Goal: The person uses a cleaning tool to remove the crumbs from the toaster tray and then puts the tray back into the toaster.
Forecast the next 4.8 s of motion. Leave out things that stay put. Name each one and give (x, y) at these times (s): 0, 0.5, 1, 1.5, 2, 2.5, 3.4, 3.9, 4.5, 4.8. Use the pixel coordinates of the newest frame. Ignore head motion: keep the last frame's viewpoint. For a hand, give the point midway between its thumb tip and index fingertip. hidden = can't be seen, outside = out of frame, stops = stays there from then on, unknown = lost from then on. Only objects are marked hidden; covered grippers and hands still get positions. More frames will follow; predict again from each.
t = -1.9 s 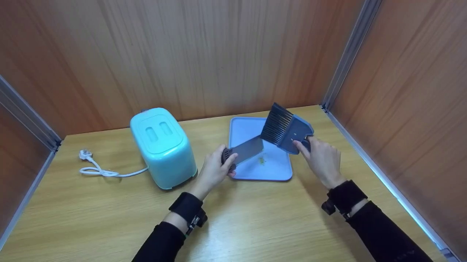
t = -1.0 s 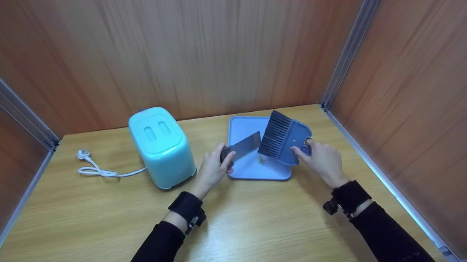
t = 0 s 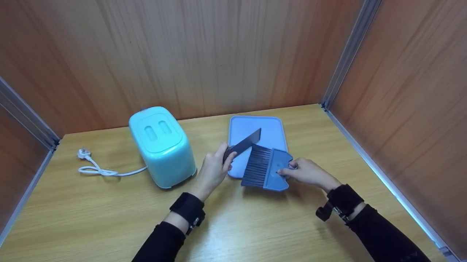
metal toaster crumb tray: (243, 145) (246, 146) (246, 146) (245, 147) (245, 147) (244, 147) (245, 147) (240, 147) (236, 153) (241, 152)
blue hand brush: (270, 169) (274, 165) (274, 164) (275, 168) (274, 166) (272, 169) (269, 170) (271, 163) (266, 149) (277, 143)
right hand: (284, 174) (287, 171) (288, 170) (289, 172) (287, 171) (288, 174) (284, 175) (285, 169) (278, 160) (286, 156)

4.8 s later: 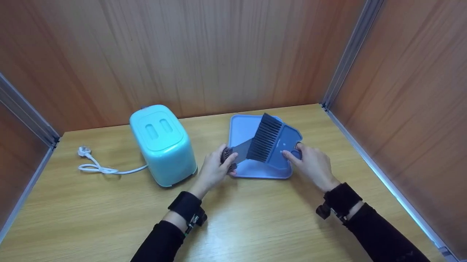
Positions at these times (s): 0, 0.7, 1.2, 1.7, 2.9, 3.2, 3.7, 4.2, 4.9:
blue hand brush: (277, 143) (289, 131) (285, 141) (274, 146) (264, 155) (266, 156) (275, 154) (283, 143) (280, 149)
right hand: (287, 155) (297, 147) (295, 150) (285, 157) (277, 157) (282, 158) (292, 155) (301, 150) (295, 154)

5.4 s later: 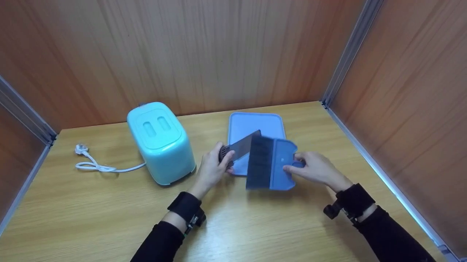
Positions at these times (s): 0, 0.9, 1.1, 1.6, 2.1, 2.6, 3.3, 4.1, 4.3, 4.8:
blue hand brush: (274, 164) (271, 168) (276, 164) (278, 159) (287, 137) (289, 134) (286, 136) (277, 157) (276, 158) (275, 166)
right hand: (288, 169) (286, 174) (290, 171) (291, 166) (298, 150) (299, 148) (297, 150) (292, 166) (291, 167) (290, 172)

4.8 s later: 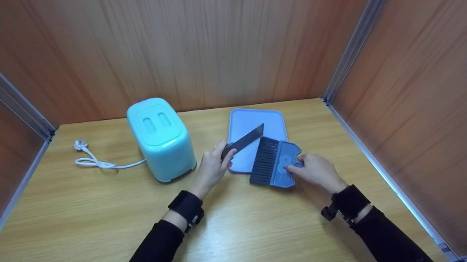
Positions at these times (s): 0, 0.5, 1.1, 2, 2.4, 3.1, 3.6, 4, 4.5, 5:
blue hand brush: (277, 163) (277, 158) (278, 161) (279, 160) (276, 165) (280, 159) (276, 168) (280, 162) (301, 143) hidden
right hand: (291, 169) (292, 166) (293, 168) (294, 167) (292, 170) (294, 166) (292, 173) (296, 168) (314, 156) unknown

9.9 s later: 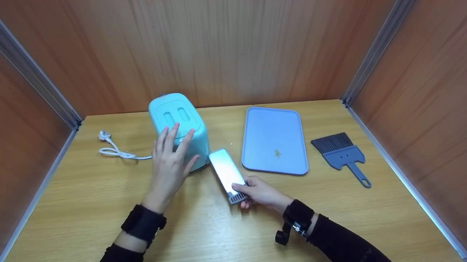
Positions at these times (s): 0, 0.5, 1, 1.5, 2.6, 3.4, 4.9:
metal toaster crumb tray: (228, 175) (217, 189) (208, 189) (204, 183) (202, 178) (201, 178) hidden
right hand: (229, 189) (221, 203) (210, 201) (204, 195) (201, 187) (200, 181) unknown

